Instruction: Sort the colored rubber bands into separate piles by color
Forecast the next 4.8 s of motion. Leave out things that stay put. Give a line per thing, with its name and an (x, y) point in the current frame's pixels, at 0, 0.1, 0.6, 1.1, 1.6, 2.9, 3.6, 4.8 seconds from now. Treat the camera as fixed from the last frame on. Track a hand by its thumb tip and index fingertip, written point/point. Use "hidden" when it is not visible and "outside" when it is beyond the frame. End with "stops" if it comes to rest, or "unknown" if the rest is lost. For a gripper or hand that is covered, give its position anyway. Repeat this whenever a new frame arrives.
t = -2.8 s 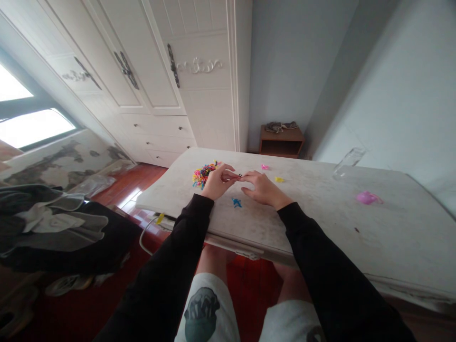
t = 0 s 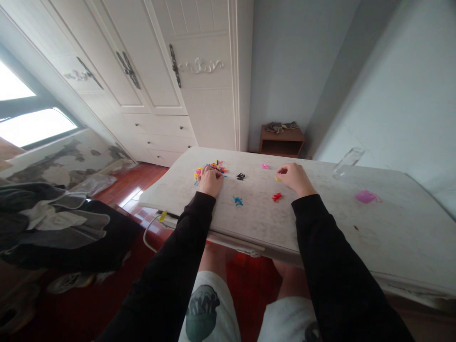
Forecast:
yellow rubber band: hidden hidden (218, 168) (224, 167) (236, 175) (281, 173) (279, 178) hidden
left hand: (221, 176)/(222, 178) (220, 175)/(222, 177) (219, 168)/(221, 167) (223, 168)/(226, 168) (234, 171)/(236, 172) (234, 174)/(234, 172) (234, 175)/(235, 175) (231, 181)/(233, 182)
right hand: (279, 175)/(277, 176) (279, 175)/(277, 176) (278, 174)/(276, 176) (268, 174)/(266, 176) (244, 192)/(235, 182) (284, 172)/(281, 172) (284, 177)/(281, 177) (281, 172)/(279, 173)

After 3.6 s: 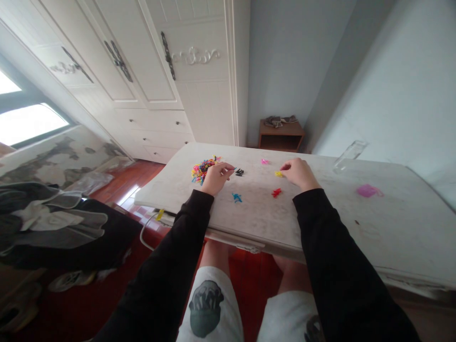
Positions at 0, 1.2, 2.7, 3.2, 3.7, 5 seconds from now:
pink rubber band: hidden hidden hidden hidden (219, 167) (234, 172)
left hand: (233, 171)/(234, 171) (229, 178)/(232, 178) (213, 166)/(212, 164) (212, 168)/(212, 164) (220, 168)/(218, 166) (236, 173)/(229, 168)
right hand: (283, 173)/(280, 172) (281, 168)/(279, 169) (277, 168)/(276, 170) (277, 170)/(275, 171) (276, 169)/(274, 171) (241, 187)/(235, 183)

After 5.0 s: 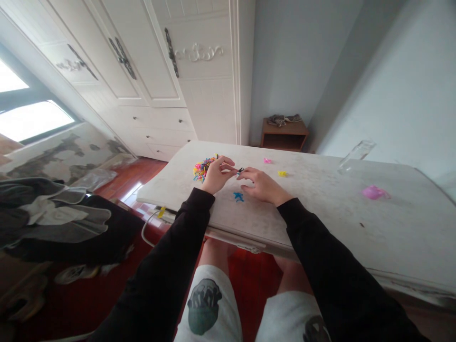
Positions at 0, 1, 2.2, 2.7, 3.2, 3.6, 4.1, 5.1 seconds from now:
pink rubber band: (236, 171) (238, 175) (239, 175) (240, 175) (267, 162) (267, 162) hidden hidden
left hand: (238, 172)/(231, 166) (239, 173)/(234, 169) (240, 173)/(233, 171) (239, 172)/(234, 170) (214, 163)/(213, 159) (209, 168)/(207, 159) (220, 172)/(224, 171) (224, 167)/(222, 166)
right hand: (243, 186)/(237, 182) (244, 185)/(243, 189) (242, 181)/(243, 187) (244, 179)/(240, 179) (269, 167)/(267, 161) (267, 168)/(266, 162) (270, 163)/(271, 157) (270, 162)/(271, 161)

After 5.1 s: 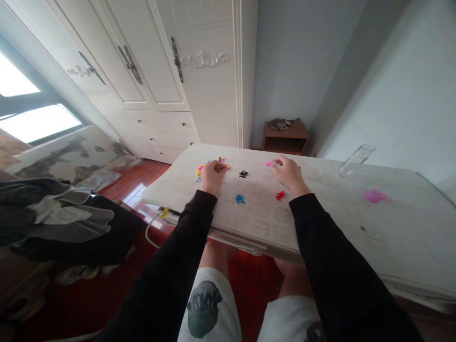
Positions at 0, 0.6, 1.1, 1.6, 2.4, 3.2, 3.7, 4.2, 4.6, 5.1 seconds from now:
pink rubber band: (227, 167) (240, 173) (240, 173) (240, 173) (239, 174) (240, 175) (249, 171) (250, 172) (251, 171) (269, 165)
left hand: (226, 169)/(225, 168) (241, 174)/(234, 169) (240, 174)/(235, 170) (241, 175)/(236, 171) (242, 174)/(234, 170) (242, 176)/(235, 172) (242, 172)/(238, 175) (239, 175)/(239, 177) (239, 179)/(245, 173) (234, 176)/(239, 174)
right hand: (272, 165)/(272, 164) (247, 183)/(240, 180) (246, 185)/(236, 178) (246, 184)/(238, 178) (246, 182)/(238, 177) (248, 182)/(239, 177) (252, 176)/(246, 174) (253, 176)/(249, 173) (253, 176)/(249, 173) (274, 167)/(272, 163)

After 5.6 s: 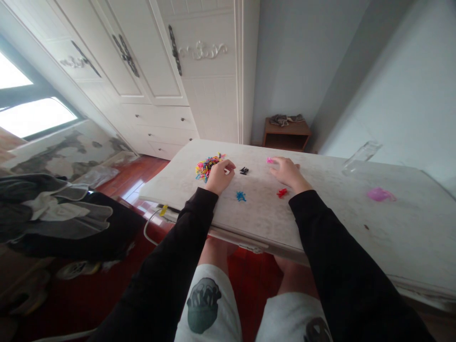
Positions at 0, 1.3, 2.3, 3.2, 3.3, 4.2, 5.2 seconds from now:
red rubber band: hidden hidden (212, 163) (231, 163) (234, 166) (244, 171) (244, 171)
left hand: (231, 172)/(234, 170) (216, 170)/(216, 167) (213, 165)/(213, 163) (230, 166)/(227, 161) (233, 167)/(230, 161) (240, 173)/(240, 171) (242, 171)/(241, 172)
right hand: (271, 169)/(268, 161) (272, 162)/(271, 163) (273, 164)/(270, 164) (264, 167)/(260, 167) (258, 169)/(256, 169) (247, 174)/(247, 178) (248, 173)/(247, 176)

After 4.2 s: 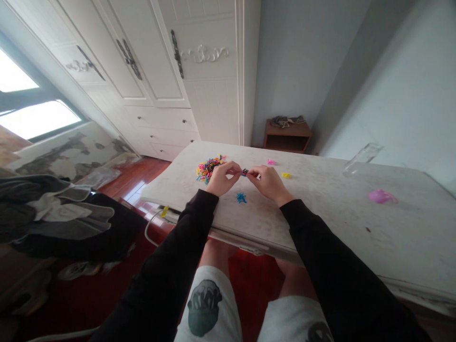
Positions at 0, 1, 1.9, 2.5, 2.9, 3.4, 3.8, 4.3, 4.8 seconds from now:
red rubber band: (244, 173) (245, 173) (252, 171) (272, 170) (282, 190) (282, 194) hidden hidden hidden
left hand: (241, 175)/(240, 172) (242, 173)/(241, 174) (235, 169)/(235, 171) (224, 176)/(225, 174) (229, 170)/(229, 167) (240, 174)/(236, 171) (246, 180)/(241, 174) (247, 182)/(243, 175) (245, 180)/(245, 178)
right hand: (247, 176)/(247, 180) (249, 174)/(247, 178) (256, 172)/(255, 176) (279, 171)/(276, 173) (286, 190)/(286, 190) (277, 185)/(273, 183) (255, 181)/(255, 179) (248, 180)/(247, 182) (248, 177)/(247, 181)

